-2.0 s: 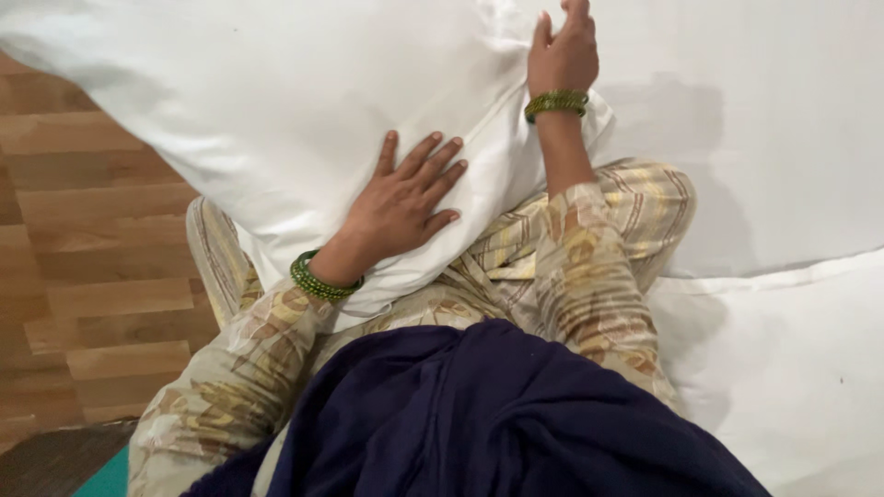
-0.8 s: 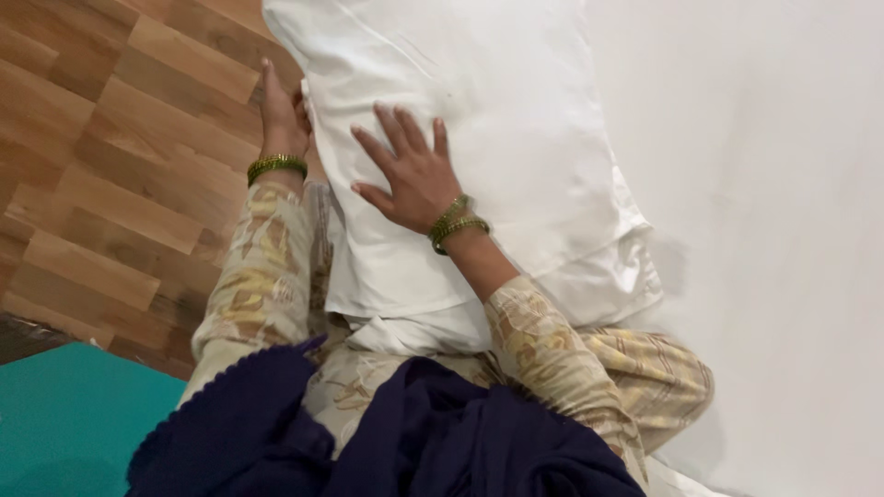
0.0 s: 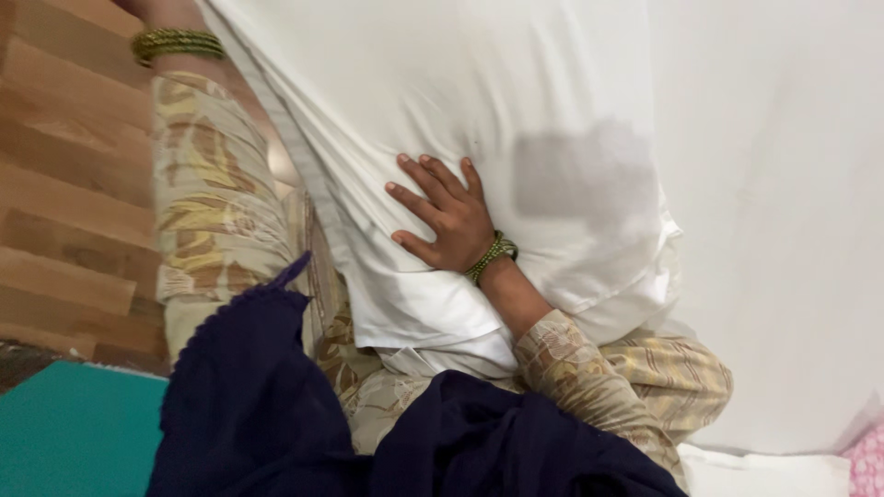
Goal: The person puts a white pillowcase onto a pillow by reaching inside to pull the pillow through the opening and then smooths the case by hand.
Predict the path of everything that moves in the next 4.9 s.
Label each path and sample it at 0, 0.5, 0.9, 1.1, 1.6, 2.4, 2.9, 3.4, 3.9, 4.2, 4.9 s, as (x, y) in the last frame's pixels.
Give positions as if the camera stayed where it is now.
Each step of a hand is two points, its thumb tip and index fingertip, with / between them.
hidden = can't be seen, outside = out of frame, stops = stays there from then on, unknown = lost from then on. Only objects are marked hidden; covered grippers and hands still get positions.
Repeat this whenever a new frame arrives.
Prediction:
white pillow in pillowcase: (470, 110) (490, 135) (493, 128) (494, 119) (516, 149) (555, 164) (547, 162) (564, 166) (550, 164) (530, 162) (530, 149)
left hand: (246, 9)/(274, 30) (418, 146)/(423, 106) (416, 196)/(377, 160) (381, 192)/(365, 171) (395, 237)/(385, 233) (466, 323)/(462, 299) (458, 323)/(467, 314) (546, 302)/(541, 295) (542, 317)/(537, 311) (534, 323)/(526, 316) (596, 318)/(617, 274)
right hand: (393, 233)/(390, 186) (428, 198)/(424, 171) (633, 174)/(658, 160) (660, 204)/(655, 201) (500, 310)/(493, 291) (510, 333)/(510, 333) (599, 286)/(601, 274) (596, 288)/(600, 283) (652, 264)/(664, 248) (669, 250)/(673, 242) (668, 260)/(667, 249)

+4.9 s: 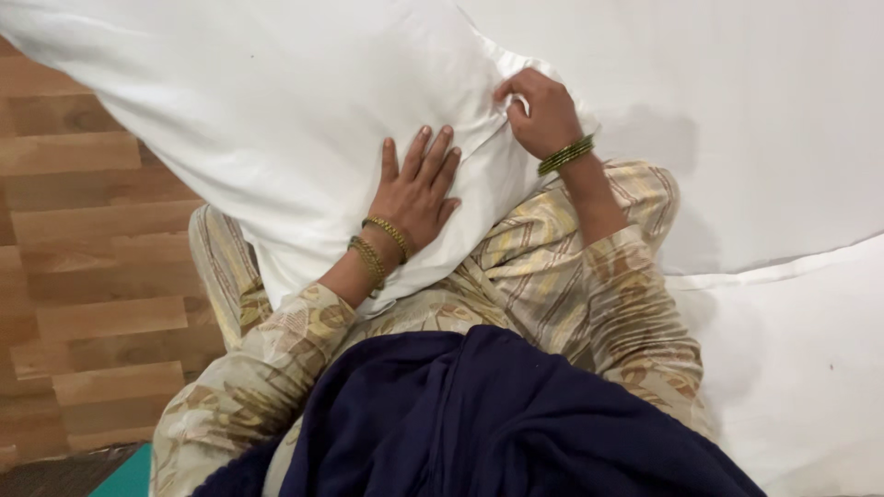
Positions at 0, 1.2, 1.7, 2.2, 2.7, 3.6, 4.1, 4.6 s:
white pillow in pillowcase: (290, 97) (289, 85) (298, 83) (279, 89) (295, 85) (306, 82) (304, 66) (302, 82)
left hand: (461, 201)/(455, 150) (470, 261)/(492, 205) (471, 261)/(484, 220) (402, 215)/(380, 162) (305, 231)/(274, 202) (305, 194)/(251, 163) (390, 81)/(378, 30) outside
right hand: (506, 106)/(499, 97) (432, 105)/(442, 49) (507, 69)/(522, 56) (409, 112)/(416, 58) (491, 57)/(499, 53) (492, 52)/(503, 49) (410, 75)/(418, 25) (441, 68)/(475, 50)

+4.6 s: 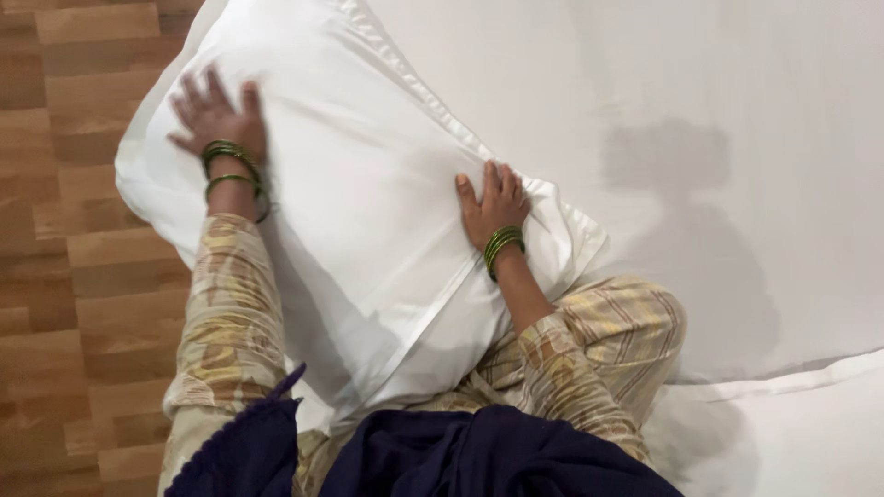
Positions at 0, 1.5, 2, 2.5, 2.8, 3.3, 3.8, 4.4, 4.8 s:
white pillow in pillowcase: (338, 200) (351, 252) (355, 294) (389, 282) (390, 288) (426, 249) (410, 241) (418, 248) (418, 252)
left hand: (257, 88)/(216, 65) (152, 261)/(164, 257) (147, 374)/(161, 362) (214, 387)/(220, 391) (190, 292)/(177, 272) (264, 215)/(233, 199) (359, 126)/(349, 111) (244, 154)/(226, 163) (446, 140)/(438, 134)
right hand: (460, 179)/(490, 161) (495, 358)/(486, 351) (523, 455)/(505, 411) (556, 449)/(534, 436) (474, 337)/(468, 293) (577, 206)/(603, 213) (571, 126)/(585, 144) (589, 124)/(602, 126) (512, 138)/(514, 140)

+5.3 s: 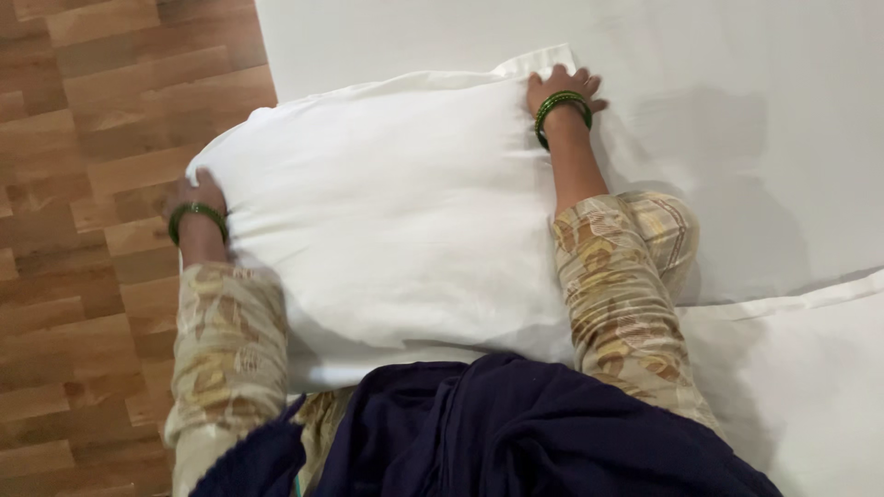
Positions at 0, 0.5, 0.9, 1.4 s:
left hand: (205, 168)/(195, 183) (386, 164)/(373, 138) (292, 179)/(259, 163) (348, 188)/(322, 157)
right hand: (534, 73)/(558, 66) (438, 131)/(447, 106) (484, 107)/(501, 92) (409, 188)/(415, 144)

